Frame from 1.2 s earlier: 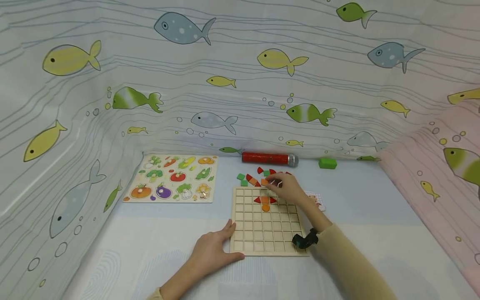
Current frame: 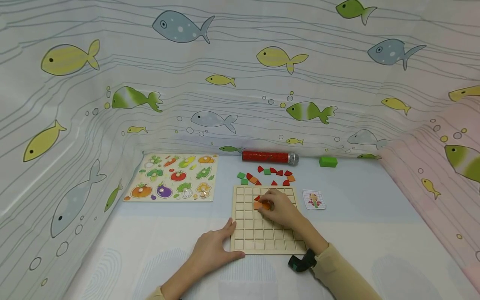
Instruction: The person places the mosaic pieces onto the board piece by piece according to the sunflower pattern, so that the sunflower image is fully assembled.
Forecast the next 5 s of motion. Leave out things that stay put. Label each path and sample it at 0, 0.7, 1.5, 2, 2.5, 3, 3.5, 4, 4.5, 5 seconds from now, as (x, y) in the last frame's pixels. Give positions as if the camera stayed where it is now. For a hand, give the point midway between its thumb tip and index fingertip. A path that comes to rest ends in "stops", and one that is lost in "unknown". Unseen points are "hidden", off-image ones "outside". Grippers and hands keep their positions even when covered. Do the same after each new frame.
right hand: (254, 207) (253, 206) (252, 198) (252, 198) (253, 198) (255, 196) (269, 193) (271, 196) (288, 176) (288, 178)

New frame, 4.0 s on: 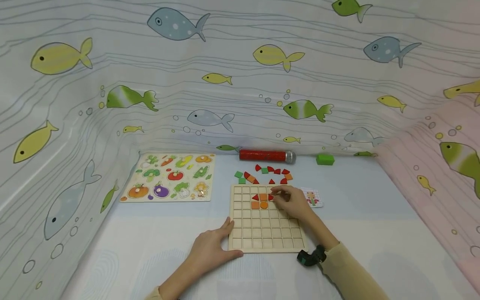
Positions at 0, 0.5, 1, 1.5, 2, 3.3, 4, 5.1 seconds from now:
orange square mosaic piece: (288, 177) (288, 177) (288, 177) (288, 178) (288, 178) (276, 204) (273, 205) (272, 205)
right hand: (269, 195) (286, 174) (285, 177) (285, 177) (285, 178) (273, 206) stops

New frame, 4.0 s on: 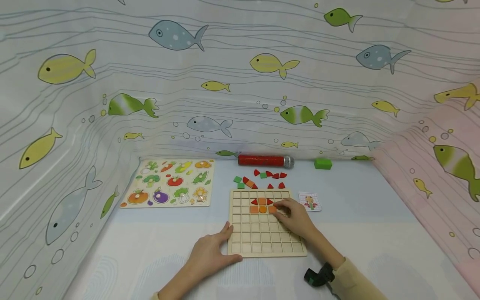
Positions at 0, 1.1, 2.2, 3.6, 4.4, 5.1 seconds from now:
right hand: (269, 211) (269, 208) (275, 196) (265, 183) (261, 177) (245, 184)

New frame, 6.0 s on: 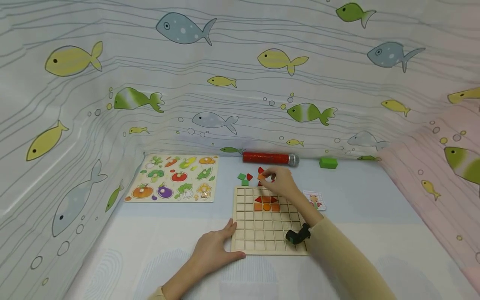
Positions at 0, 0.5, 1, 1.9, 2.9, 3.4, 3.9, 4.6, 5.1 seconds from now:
orange square mosaic piece: (261, 178) (273, 205) (272, 215) (268, 216) stops
red triangle mosaic piece: (275, 182) (275, 182) (275, 182) (275, 182) (275, 182) (275, 182) (274, 182) (274, 181) (273, 201)
right hand: (257, 179) (268, 205) (269, 218) (264, 219) (267, 210) (270, 183) (269, 180) (269, 179) (268, 201)

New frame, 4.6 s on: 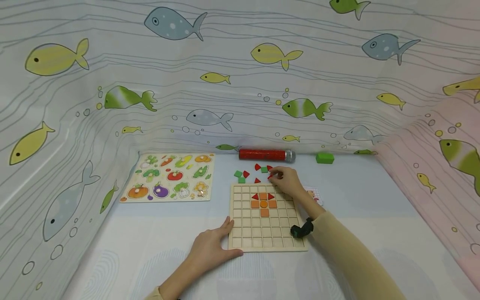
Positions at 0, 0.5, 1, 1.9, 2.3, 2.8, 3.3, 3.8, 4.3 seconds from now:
red triangle mosaic piece: (271, 178) (270, 199) (275, 213) stops
left hand: (234, 237) (234, 237) (234, 237) (234, 236) (234, 237) (233, 237) (233, 237) (233, 236) (225, 219)
right hand: (265, 176) (264, 198) (270, 214) (268, 213) (266, 213) (269, 208) (269, 209) (274, 205) (285, 209)

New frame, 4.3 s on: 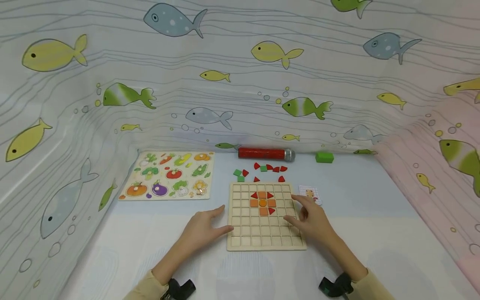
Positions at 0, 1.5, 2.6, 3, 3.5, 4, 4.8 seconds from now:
red triangle mosaic piece: (257, 179) (257, 179) (254, 175) (253, 175) (251, 182) (251, 207) (254, 211)
left hand: (224, 218) (253, 175) (254, 177) (252, 177) (251, 184) (251, 211) (251, 211)
right hand: (284, 208) (287, 230) stops

